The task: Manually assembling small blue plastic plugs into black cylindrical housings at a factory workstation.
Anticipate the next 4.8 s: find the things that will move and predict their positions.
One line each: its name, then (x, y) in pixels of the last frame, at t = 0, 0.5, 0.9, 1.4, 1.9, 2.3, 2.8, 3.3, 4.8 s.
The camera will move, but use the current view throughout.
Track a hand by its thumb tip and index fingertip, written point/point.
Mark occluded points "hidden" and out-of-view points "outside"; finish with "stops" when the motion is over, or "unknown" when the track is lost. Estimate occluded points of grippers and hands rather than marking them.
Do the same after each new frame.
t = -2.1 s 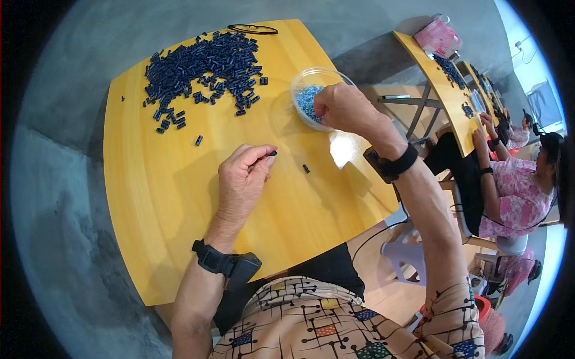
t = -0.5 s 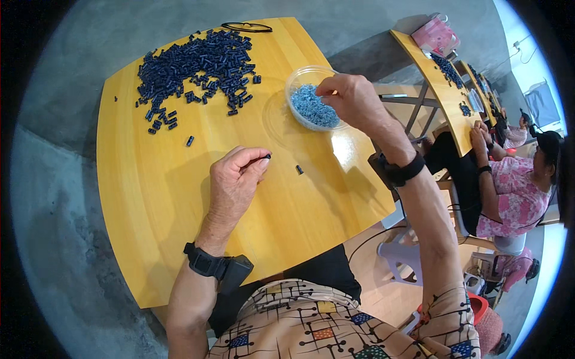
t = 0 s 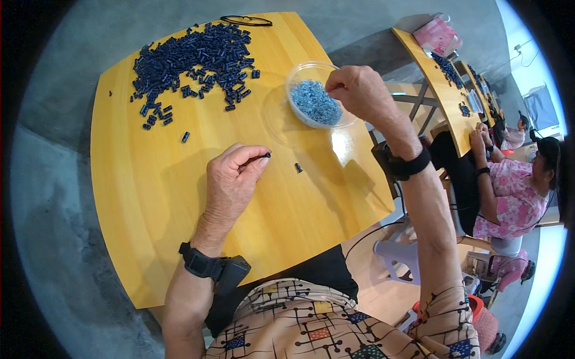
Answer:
dark cylindrical housing: (266, 155) (267, 156) (269, 155) (269, 155) (269, 154) (284, 155) (277, 186) (270, 218) (298, 259)
small light blue plug: hidden hidden hidden hidden hidden (317, 129) (295, 175) (274, 221) (306, 261)
left hand: (264, 160)/(266, 154) (265, 160)/(267, 154) (265, 159)/(268, 154) (267, 159)/(267, 154) (266, 158)/(268, 154) (280, 163)/(285, 153) (281, 184)/(284, 173) (262, 215)/(266, 202) (293, 261)/(296, 251)
right hand: (335, 91)/(332, 87) (336, 99)/(333, 100) (336, 97)/(337, 96) (332, 102)/(332, 100) (333, 89)/(333, 97) (322, 120)/(318, 130) (291, 172)/(290, 185) (281, 223)/(274, 219) (312, 260)/(309, 254)

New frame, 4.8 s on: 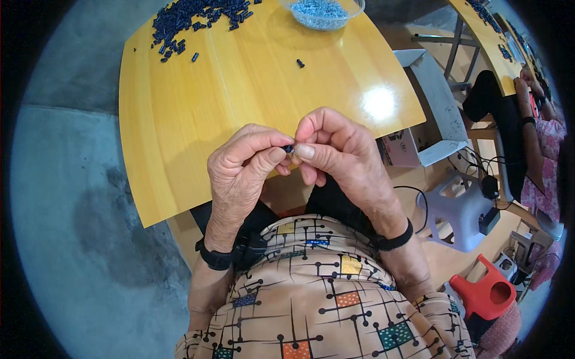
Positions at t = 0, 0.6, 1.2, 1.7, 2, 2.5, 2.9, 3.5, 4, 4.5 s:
dark cylindrical housing: (287, 149) (291, 158) (283, 155) (276, 152) (274, 155) (275, 149) stops
small light blue plug: (294, 149) hidden hidden (280, 151) stops
left hand: (281, 150)/(285, 139) (288, 160)/(290, 149) (282, 155)/(284, 145) (265, 150)/(275, 146) (265, 151)/(274, 149) (261, 146)/(277, 146) (266, 145)/(279, 143) (270, 151)/(279, 145) (272, 151)/(278, 144) (270, 149)/(273, 143)
right hand: (299, 146)/(299, 141) (295, 147)/(297, 145) (290, 144)/(289, 136) (287, 137)/(274, 136) (279, 145)/(270, 139) (290, 144)/(279, 135) (286, 146)/(287, 138) (285, 150)/(291, 142) (293, 145)/(295, 140) (292, 149)/(295, 138)

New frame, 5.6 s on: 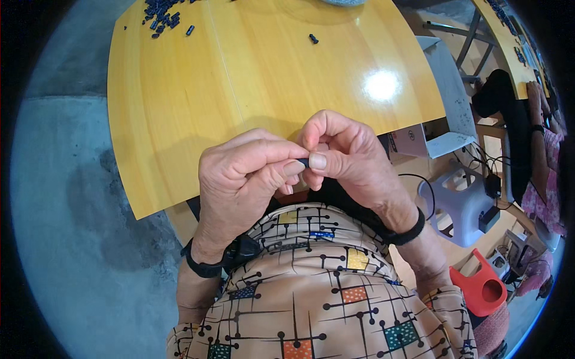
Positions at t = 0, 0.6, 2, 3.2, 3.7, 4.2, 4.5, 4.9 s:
dark cylindrical housing: (303, 162) (307, 155) (277, 143) (267, 130) (278, 132) (277, 138) (273, 142) (272, 146)
small light blue plug: hidden (312, 154) (282, 143) hidden hidden hidden hidden hidden
small dark end cap: (314, 39) (314, 39) (314, 39) (275, 125) (284, 130) (281, 137) (277, 142) (275, 144)
left hand: (295, 160)/(299, 151) (298, 156)/(308, 145) (270, 144)/(281, 136) (254, 126)/(267, 126) (266, 129)/(275, 128) (265, 135)/(272, 134) (264, 138)/(267, 137) (263, 142)/(265, 139)
right hand: (310, 152)/(309, 148) (321, 141)/(311, 140) (354, 94)/(353, 87) (287, 125)/(287, 122) (296, 129)/(296, 127) (293, 138)/(293, 133) (289, 144)/(289, 141) (285, 143)/(285, 142)

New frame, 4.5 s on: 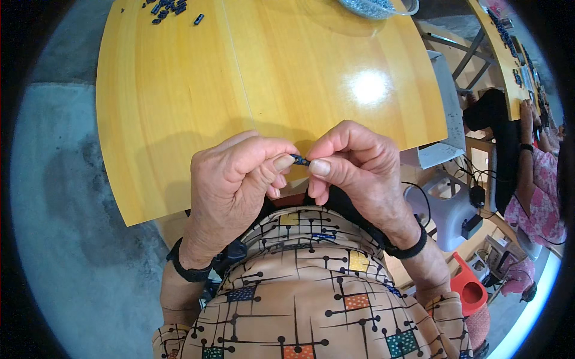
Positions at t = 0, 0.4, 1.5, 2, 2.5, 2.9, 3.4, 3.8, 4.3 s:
dark cylindrical housing: (296, 159) (295, 163) (316, 196) (322, 193) (327, 194) (338, 198) (346, 222) (346, 229) (336, 219)
small dark end cap: (305, 162) (303, 164) (332, 201) (341, 211) (348, 225) (362, 231) (380, 261) (385, 273) (373, 272)
left hand: (287, 155)/(288, 152) (287, 159)/(286, 154) (319, 199)/(308, 182) (319, 192)/(328, 188) (309, 194)/(335, 178) (329, 210)/(346, 190) (347, 230)/(346, 214) (348, 248)/(345, 221) (344, 247)/(342, 205)
right hand: (313, 163)/(312, 159) (309, 161)/(308, 160) (336, 197)/(311, 174) (341, 210)/(306, 154) (335, 236)/(303, 159) (341, 232)/(318, 162) (376, 261)/(342, 186) (388, 268)/(339, 187) (361, 272)/(331, 179)

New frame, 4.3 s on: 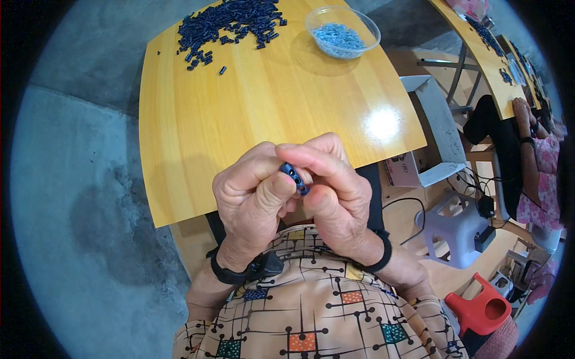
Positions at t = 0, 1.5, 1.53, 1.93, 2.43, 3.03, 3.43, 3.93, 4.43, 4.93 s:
dark cylindrical housing: (288, 171) (290, 180) (290, 179) (286, 175) (286, 163) (274, 155) (275, 144) (285, 144) (433, 111) hidden
small dark end cap: (301, 187) (294, 191) (293, 191) (290, 187) (292, 175) (279, 160) (281, 154) (290, 150) (432, 116) hidden
dark cylindrical housing: (222, 70) (222, 70) (222, 70) (222, 70) (222, 70) (222, 70) (222, 70) (222, 70) (222, 70) (243, 59)
left hand: (291, 183)/(299, 172) (287, 184)/(300, 173) (287, 182)/(300, 174) (284, 179)/(295, 175) (279, 171)/(296, 173) (269, 168)/(279, 174) (263, 147)/(278, 159) (277, 144)/(292, 152) (326, 150)/(329, 147) (246, 55)/(245, 49)
right hand: (305, 202)/(285, 150) (279, 211)/(277, 161) (277, 211)/(276, 160) (277, 214)/(270, 156) (293, 196)/(262, 159) (264, 170)/(258, 160) (267, 170)/(257, 146) (283, 156)/(270, 148) (426, 119)/(424, 98) (449, 120)/(450, 107)

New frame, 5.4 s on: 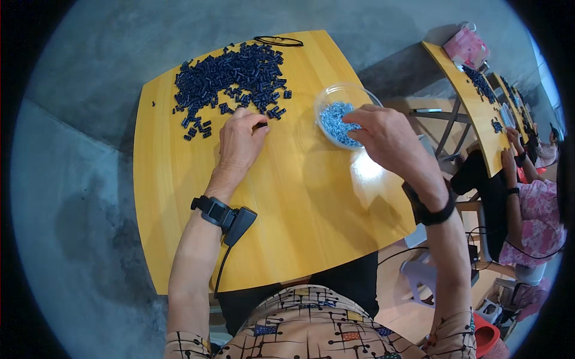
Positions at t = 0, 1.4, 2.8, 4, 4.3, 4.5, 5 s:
dark cylindrical housing: (261, 125) (251, 144) stops
dark cylindrical housing: hidden (245, 146) (245, 146) (245, 146) (245, 150) (274, 172) (294, 187)
small dark end cap: hidden hidden hidden (324, 222) (321, 214) (318, 208) (313, 195)
left hand: (265, 129)/(262, 120) (229, 156)/(232, 147) (267, 165)/(260, 161) (249, 148)/(250, 135) (245, 153)/(246, 139) (270, 174)/(270, 162) (292, 188)/(296, 182)
right hand: (356, 133)/(352, 122) (281, 110)/(280, 101) (271, 157)/(271, 159) (329, 222)/(329, 221) (318, 213)/(320, 207) (320, 201)/(321, 194) (317, 204)/(321, 188)

